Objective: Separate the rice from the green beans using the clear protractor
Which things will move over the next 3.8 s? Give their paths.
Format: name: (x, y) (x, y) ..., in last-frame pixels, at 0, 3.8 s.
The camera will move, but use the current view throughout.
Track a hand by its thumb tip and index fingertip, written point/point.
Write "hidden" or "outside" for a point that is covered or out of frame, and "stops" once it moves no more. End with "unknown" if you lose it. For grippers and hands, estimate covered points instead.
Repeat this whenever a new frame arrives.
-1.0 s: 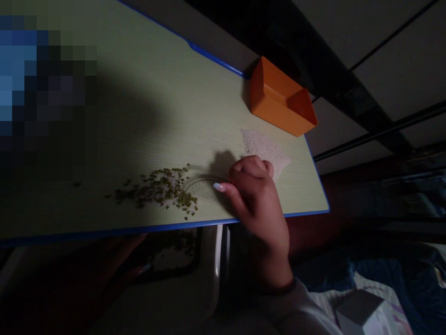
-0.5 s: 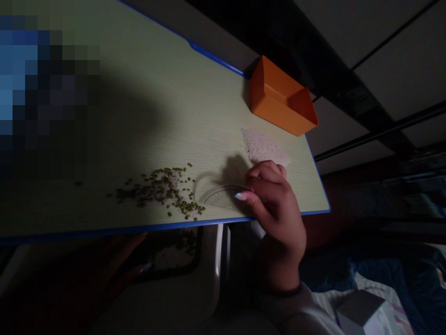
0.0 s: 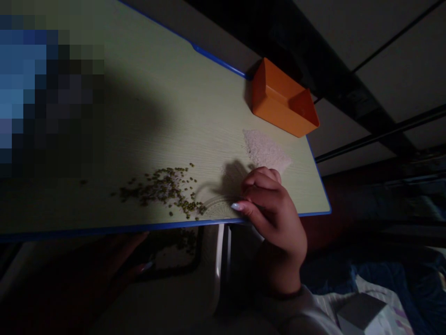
clear plastic protractor: (222, 209) (233, 201)
right hand: (232, 200)/(247, 216) (246, 192)/(258, 211)

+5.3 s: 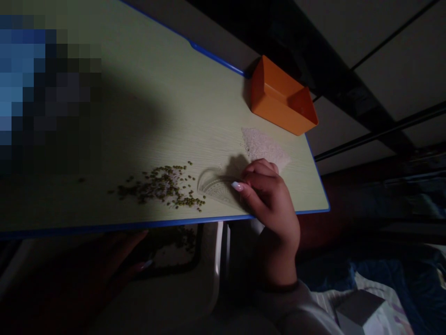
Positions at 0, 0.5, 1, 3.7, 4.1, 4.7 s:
clear plastic protractor: (222, 192) (222, 204) (224, 207) (225, 205) (221, 208) (207, 214)
small bunch of green mung beans: (195, 202) (200, 213) (200, 215) (199, 216) (198, 221) hidden
right hand: (236, 183)/(244, 200) (234, 192)/(249, 210) (235, 195)/(252, 213) (234, 194)/(252, 212) (232, 197)/(249, 214) (223, 204)/(240, 222)

